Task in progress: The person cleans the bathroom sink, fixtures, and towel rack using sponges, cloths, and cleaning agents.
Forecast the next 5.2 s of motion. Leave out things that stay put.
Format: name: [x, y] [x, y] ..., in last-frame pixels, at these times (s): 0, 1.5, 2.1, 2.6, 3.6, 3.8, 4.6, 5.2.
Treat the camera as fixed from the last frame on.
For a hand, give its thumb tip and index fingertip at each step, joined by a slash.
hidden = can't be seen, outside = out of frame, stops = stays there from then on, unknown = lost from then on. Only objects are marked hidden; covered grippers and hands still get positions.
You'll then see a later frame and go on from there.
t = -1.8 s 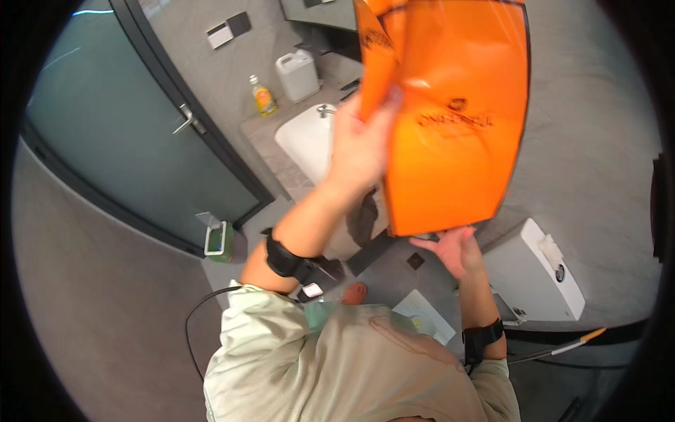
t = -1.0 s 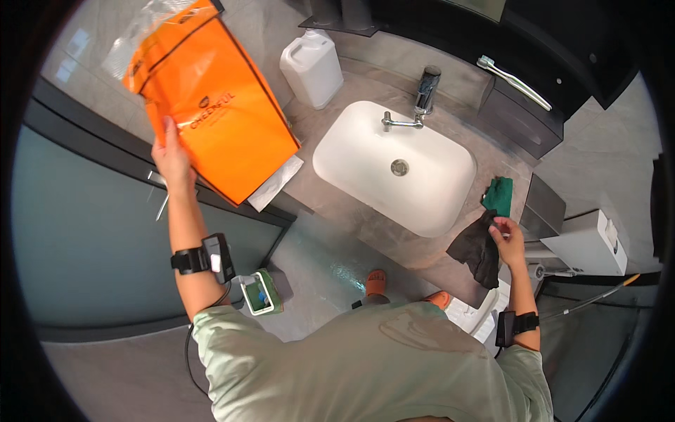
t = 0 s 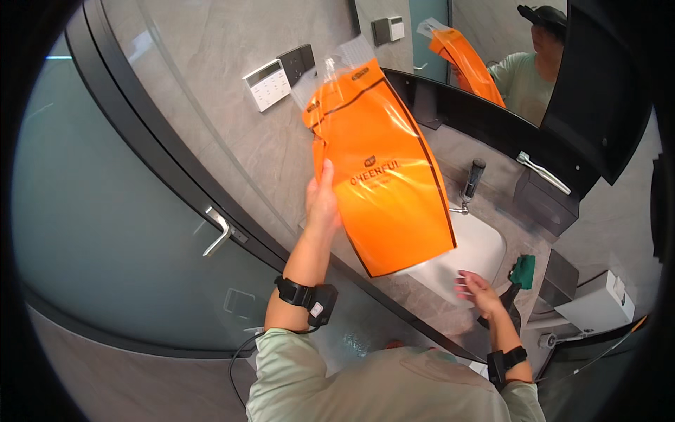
orange tissue pack: [378, 171] [523, 153] [594, 56] [593, 69] [592, 112] stops
left hand: [324, 159]/[337, 154] [488, 101]/[492, 97] [598, 86]/[568, 26] [582, 88]/[560, 40] [580, 139]/[584, 101] [443, 217]/[418, 203] [346, 312]/[343, 311] [432, 365]/[433, 358]
right hand: [468, 276]/[461, 272] [517, 260]/[535, 224] [593, 133]/[606, 133] [588, 142]/[605, 142] [608, 219]/[618, 212] [593, 261]/[605, 250] [528, 379]/[538, 382] outside

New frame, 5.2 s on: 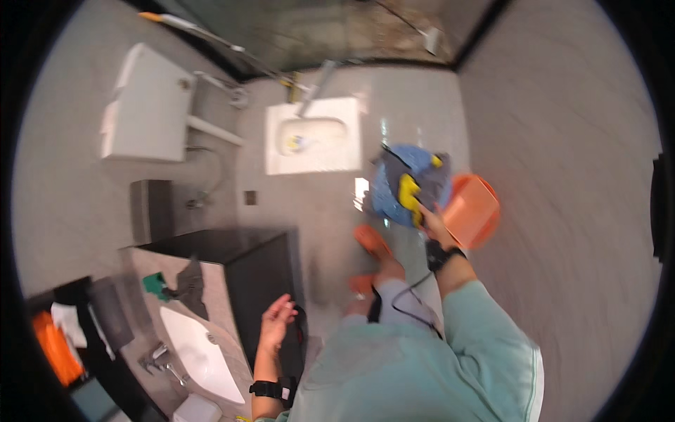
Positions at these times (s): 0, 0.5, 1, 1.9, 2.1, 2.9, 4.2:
yellow and gray cloth: [413, 188] [213, 303] [204, 398] [205, 366] [202, 363] [198, 336] [204, 353]
left hand: [290, 304]/[290, 296] [268, 298]/[207, 256] [212, 389]/[203, 386] [220, 352]/[221, 351] [208, 349]/[209, 345] [209, 339]/[212, 331] [207, 346]/[213, 337]
right hand: [422, 204]/[424, 203] [310, 254]/[274, 243] [144, 353]/[149, 347] [206, 342]/[206, 347] [204, 336]/[206, 332] [207, 333]/[204, 319] [161, 361]/[152, 357]

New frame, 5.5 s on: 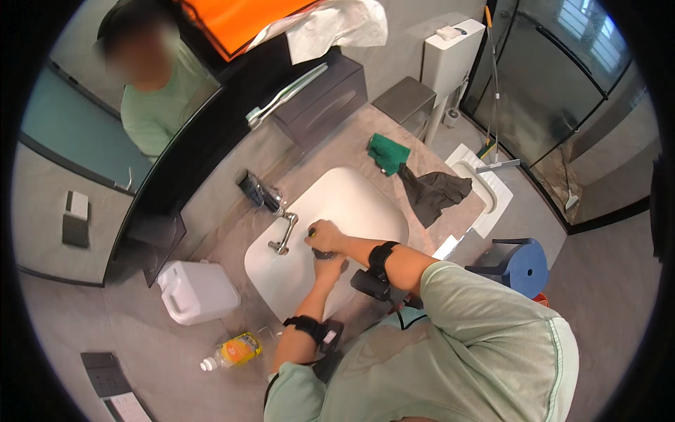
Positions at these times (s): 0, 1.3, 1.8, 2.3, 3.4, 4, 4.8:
yellow and gray cloth: [322, 245] [543, 291] [522, 283] [474, 211] [467, 170] [517, 11] [530, 54]
blue plastic stool: [521, 268] [521, 268] [508, 261] [455, 194] [453, 179] stops
left hand: [346, 254]/[341, 253] [508, 268]/[490, 251] [503, 256]/[484, 243] [449, 197]/[419, 186] [462, 208]/[437, 215] [495, 125]/[477, 130] [487, 125]/[474, 128]
right hand: [308, 241]/[310, 237] [554, 288]/[546, 286] [528, 278]/[524, 279] [479, 205]/[475, 204] [472, 162]/[466, 167] [528, 10]/[517, 0] [535, 42]/[528, 43]

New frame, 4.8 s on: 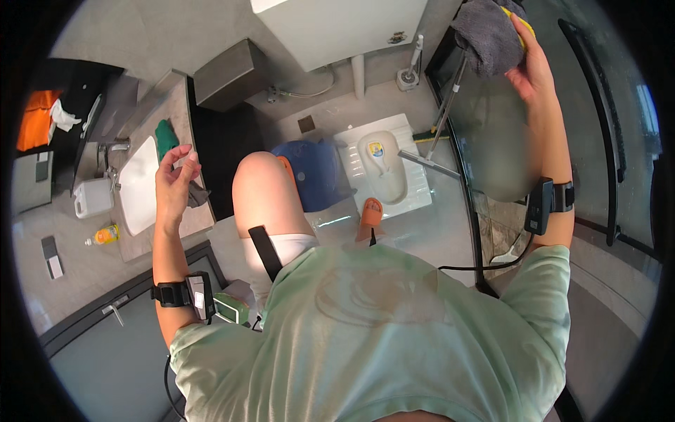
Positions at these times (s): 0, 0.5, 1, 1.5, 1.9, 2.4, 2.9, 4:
yellow and gray cloth: [491, 35] [453, 35] [384, 24] [378, 113] [341, 208] [337, 199] [345, 233] [356, 234]
blue plastic stool: [309, 174] [309, 174] [309, 174] [309, 174] [313, 170] [311, 170] [312, 205] [309, 233]
left hand: [193, 154]/[193, 147] [214, 167]/[205, 162] [186, 218]/[188, 242] [176, 222]/[195, 239] [172, 230]/[182, 227] [170, 229]/[179, 223] [172, 227]/[181, 228] [174, 228]/[188, 235]
right hand: [516, 19]/[504, 15] [472, 12]/[459, 15] [374, 2]/outside [368, 106]/[362, 99] [335, 198]/[349, 190] [329, 184]/[351, 174] [337, 213]/[350, 208] [345, 227]/[351, 218]

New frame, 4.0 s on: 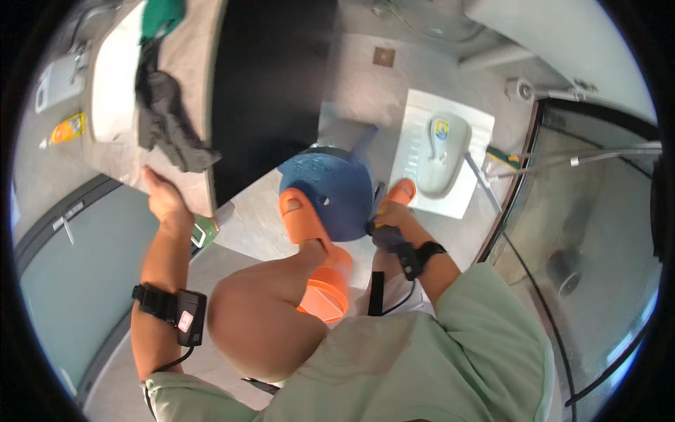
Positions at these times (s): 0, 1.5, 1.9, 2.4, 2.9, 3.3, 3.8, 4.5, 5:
yellow and gray cloth: [384, 232] [344, 65] [353, 111] hidden hidden hidden hidden hidden hidden
blue plastic stool: [328, 194] [262, 209] [262, 209] [262, 209] hidden hidden hidden hidden hidden
left hand: [148, 163]/[169, 168] [141, 150]/[148, 163] [140, 164]/[159, 167] unknown
right hand: [378, 219]/[386, 208] [286, 39]/[328, 28] [328, 44]/[362, 72] unknown

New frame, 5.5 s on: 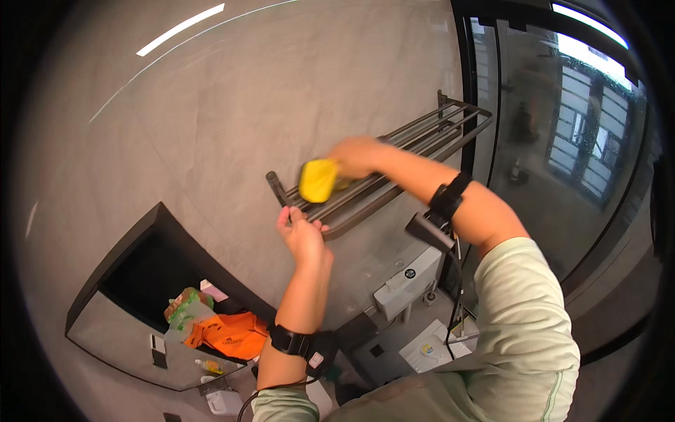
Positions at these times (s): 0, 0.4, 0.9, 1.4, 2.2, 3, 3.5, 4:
yellow and gray cloth: [321, 179] [404, 125] [292, 194] [442, 148] [393, 175] [445, 138] [476, 136] [358, 221]
left hand: [293, 208]/[294, 205] [294, 211]/[294, 205] [301, 213]/[300, 204] [292, 199]/[303, 201] [291, 206]/[293, 203] [288, 210]/[289, 205] [290, 207]/[291, 202] [283, 198]/[299, 197]
right hand: [343, 168]/[343, 163] [415, 123]/[411, 121] [284, 182]/[284, 183] [452, 150]/[439, 144] [396, 158]/[376, 151] [451, 123]/[444, 119] [477, 114]/[469, 122] [350, 205]/[350, 197]

